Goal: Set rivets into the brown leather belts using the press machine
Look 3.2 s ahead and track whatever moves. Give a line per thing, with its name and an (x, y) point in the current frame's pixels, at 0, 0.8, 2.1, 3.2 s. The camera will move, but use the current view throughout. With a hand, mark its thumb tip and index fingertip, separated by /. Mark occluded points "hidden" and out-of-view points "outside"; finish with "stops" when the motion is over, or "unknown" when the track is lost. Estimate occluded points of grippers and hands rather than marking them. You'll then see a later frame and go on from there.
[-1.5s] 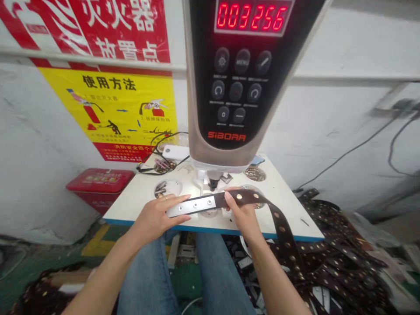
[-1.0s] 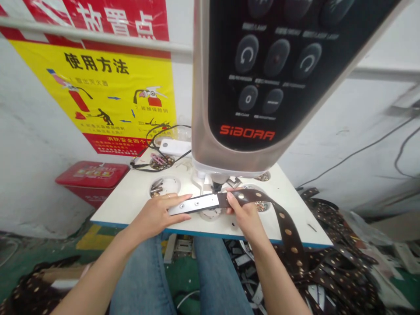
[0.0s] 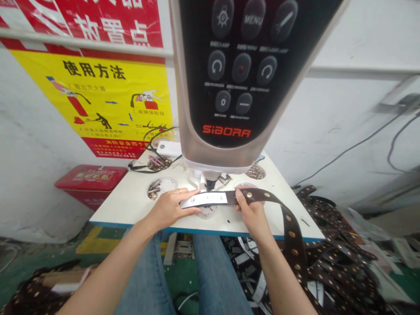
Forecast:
brown studded leather belt: (259, 194) (265, 200) (251, 202) (263, 205)
left hand: (199, 208)/(200, 189) (192, 196)/(196, 190) (199, 196)/(196, 190) (206, 195)/(203, 192)
right hand: (237, 189)/(236, 189) (225, 192)/(225, 193) (225, 195)/(226, 196) (241, 197)/(244, 197)

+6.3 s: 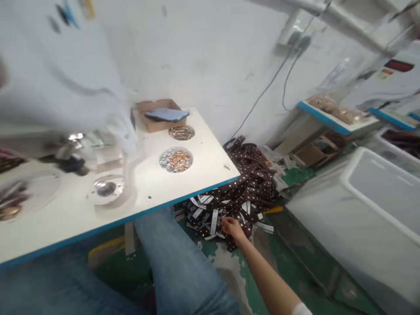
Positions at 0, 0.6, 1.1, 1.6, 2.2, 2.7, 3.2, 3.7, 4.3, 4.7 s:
brown studded leather belt: hidden (241, 182) (234, 240) (147, 171) (147, 166) (145, 178) (154, 166) (148, 193) (159, 171) (138, 165)
right hand: (219, 214)/(219, 218) (241, 178)/(237, 179) (209, 264)/(192, 232) (107, 180)/(110, 175) (101, 172)/(116, 175) (94, 190)/(110, 185) (112, 175)/(124, 176) (89, 200)/(103, 195) (113, 178)/(122, 176) (96, 178)/(106, 173)

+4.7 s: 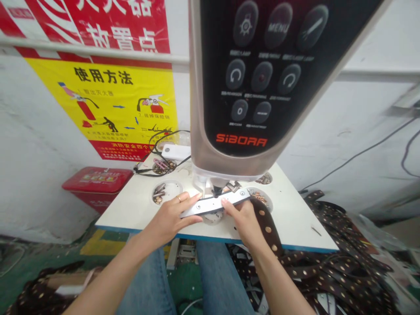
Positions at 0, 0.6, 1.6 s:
brown studded leather belt: (249, 195) (260, 200) (268, 213)
left hand: (201, 213)/(201, 192) (201, 206)/(202, 196) (204, 207)/(209, 200)
right hand: (223, 195)/(224, 192) (240, 199)/(241, 195) (232, 205)/(233, 204)

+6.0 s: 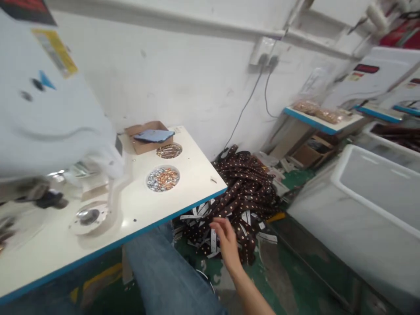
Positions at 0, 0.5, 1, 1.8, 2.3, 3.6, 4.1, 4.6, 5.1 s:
brown studded leather belt: hidden hidden (246, 220) (129, 194) (136, 192) (136, 195) (145, 192) (142, 191) (138, 196)

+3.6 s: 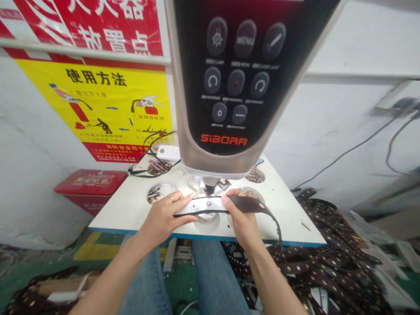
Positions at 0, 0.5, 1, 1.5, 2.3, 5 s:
brown studded leather belt: (248, 204) (250, 204) (251, 202) (250, 206) (249, 208) outside
left hand: (195, 217)/(196, 196) (196, 208)/(198, 189) (199, 209)/(201, 192) (191, 201)/(193, 195) (198, 199)/(196, 192) outside

